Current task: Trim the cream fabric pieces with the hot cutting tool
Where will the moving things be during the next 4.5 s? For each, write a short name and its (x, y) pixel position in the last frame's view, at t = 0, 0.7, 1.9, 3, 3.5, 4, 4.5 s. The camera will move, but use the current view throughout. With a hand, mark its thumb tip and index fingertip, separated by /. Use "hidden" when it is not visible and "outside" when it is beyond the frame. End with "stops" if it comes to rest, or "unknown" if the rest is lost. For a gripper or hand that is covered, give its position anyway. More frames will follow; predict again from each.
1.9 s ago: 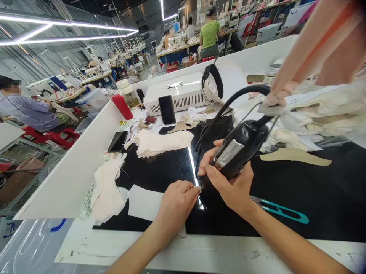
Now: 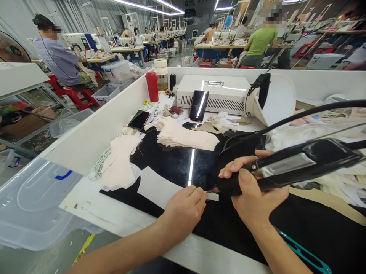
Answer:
black hot cutting tool: (284, 167) (304, 174) (312, 185) (326, 230) (318, 229) (290, 194) (275, 178)
cream fabric piece: (166, 193) (166, 191) (166, 192) (171, 191) stops
left hand: (204, 199)/(206, 199) (201, 199)/(203, 202) (198, 201)/(205, 195) (199, 210)/(198, 208) (211, 235)/(202, 206) stops
right hand: (237, 164)/(256, 155) (253, 170)/(272, 159) (251, 178)/(273, 167) (254, 210)/(285, 196) (257, 210)/(286, 196) (240, 185)/(261, 174) (226, 171)/(246, 162)

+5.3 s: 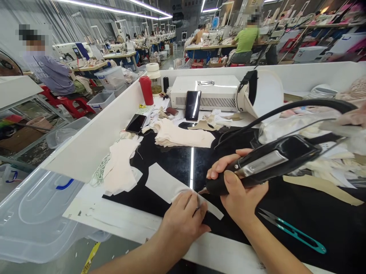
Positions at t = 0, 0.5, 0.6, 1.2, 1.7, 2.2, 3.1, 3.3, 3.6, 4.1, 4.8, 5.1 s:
black hot cutting tool: (260, 164) (238, 159) (233, 153) (323, 182) (311, 178) (308, 179) (297, 173) (288, 169) (282, 165) (281, 180) (298, 184) (293, 183)
cream fabric piece: (173, 189) (166, 186) (166, 182) (193, 197) (185, 194) (185, 191) (188, 193) (189, 192) (189, 193) (192, 206) (193, 216) (192, 217)
left hand: (212, 228)/(204, 203) (184, 207)/(195, 199) (172, 197)/(187, 195) (189, 199)/(191, 193) (216, 209)/(217, 211) (211, 204)/(214, 205) (207, 203)/(213, 199) (207, 203)/(214, 199) (208, 204)/(214, 199) (217, 221)/(215, 209) (205, 210)/(207, 205) (202, 210)/(205, 203)
right hand: (218, 166)/(234, 155) (199, 163)/(222, 153) (201, 159)/(221, 154) (260, 181)/(275, 166) (258, 178)/(273, 165) (254, 181)/(270, 166) (250, 171)/(267, 159) (242, 169)/(260, 158) (240, 165)/(256, 155) (239, 176)/(257, 164) (244, 184)/(260, 169) (244, 182)/(262, 167)

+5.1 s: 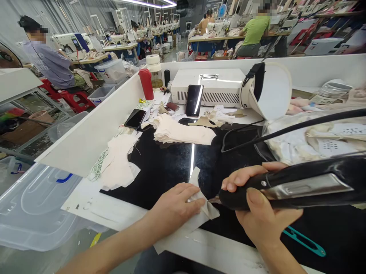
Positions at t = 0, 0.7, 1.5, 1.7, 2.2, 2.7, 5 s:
black hot cutting tool: (297, 186) (265, 169) (273, 172) (276, 174) (266, 171) (238, 167) outside
cream fabric piece: (189, 213) (190, 213) (190, 213) (191, 215) (193, 219) (196, 220) hidden
left hand: (199, 207)/(203, 201) (201, 206)/(204, 201) (195, 189)/(199, 189) (192, 191)/(196, 193) (190, 196)/(194, 196) (190, 195)/(193, 198) unknown
right hand: (243, 182)/(264, 167) (228, 166)/(249, 156) (226, 171)/(246, 159) (226, 172)/(246, 160) (225, 169)/(245, 157) (215, 161)/(236, 151) unknown

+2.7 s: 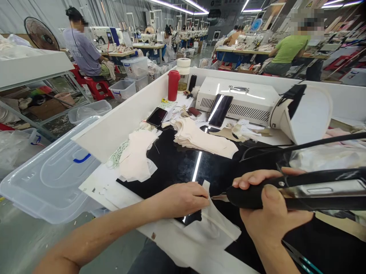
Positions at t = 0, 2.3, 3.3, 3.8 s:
cream fabric piece: (206, 232) hidden (197, 139) (194, 137)

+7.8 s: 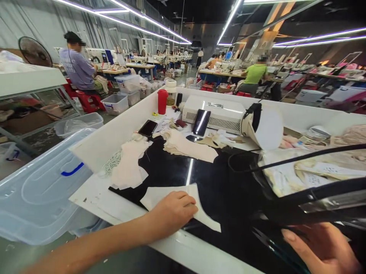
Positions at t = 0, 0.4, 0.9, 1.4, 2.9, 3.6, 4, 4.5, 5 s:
black hot cutting tool: (323, 207) (320, 193) (282, 173) (273, 175) (272, 175) stops
cream fabric piece: (180, 202) (183, 211) (182, 214) stops
left hand: (191, 211)/(192, 214) (195, 213)/(199, 221) (201, 207)/(197, 215) (199, 209)/(196, 217) (198, 210)/(199, 216) (200, 213)/(203, 211) (200, 214)/(204, 211) stops
right hand: (286, 223)/(300, 220) (271, 192)/(287, 176) (241, 170)/(261, 166) (246, 175)/(254, 166) (242, 178)/(249, 167) (241, 179)/(248, 168) (242, 178)/(248, 168) (242, 180)/(248, 169) (239, 177)/(247, 169)

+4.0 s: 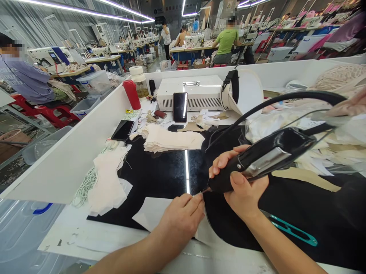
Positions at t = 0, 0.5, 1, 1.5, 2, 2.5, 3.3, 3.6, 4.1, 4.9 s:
black hot cutting tool: (262, 158) (264, 160) (261, 160) (258, 160) (274, 159) (351, 212) (327, 208) (321, 205) (325, 207) (337, 207)
cream fabric piece: (178, 218) (179, 218) (179, 219) (179, 219) (179, 219) (166, 204) stops
left hand: (199, 210)/(203, 204) (199, 209)/(203, 203) (200, 209)/(203, 202) (200, 208)/(204, 204) (197, 209)/(203, 203) (195, 210)/(200, 210) (215, 225)/(208, 235) (211, 221)/(207, 232) stops
right hand: (230, 172)/(235, 154) (231, 173)/(236, 155) (227, 170)/(234, 155) (226, 174)/(231, 156) (234, 172)/(240, 153) (295, 227)/(288, 188) (275, 224)/(271, 189) (263, 221)/(270, 192) (266, 221)/(271, 191) (278, 221)/(272, 190)

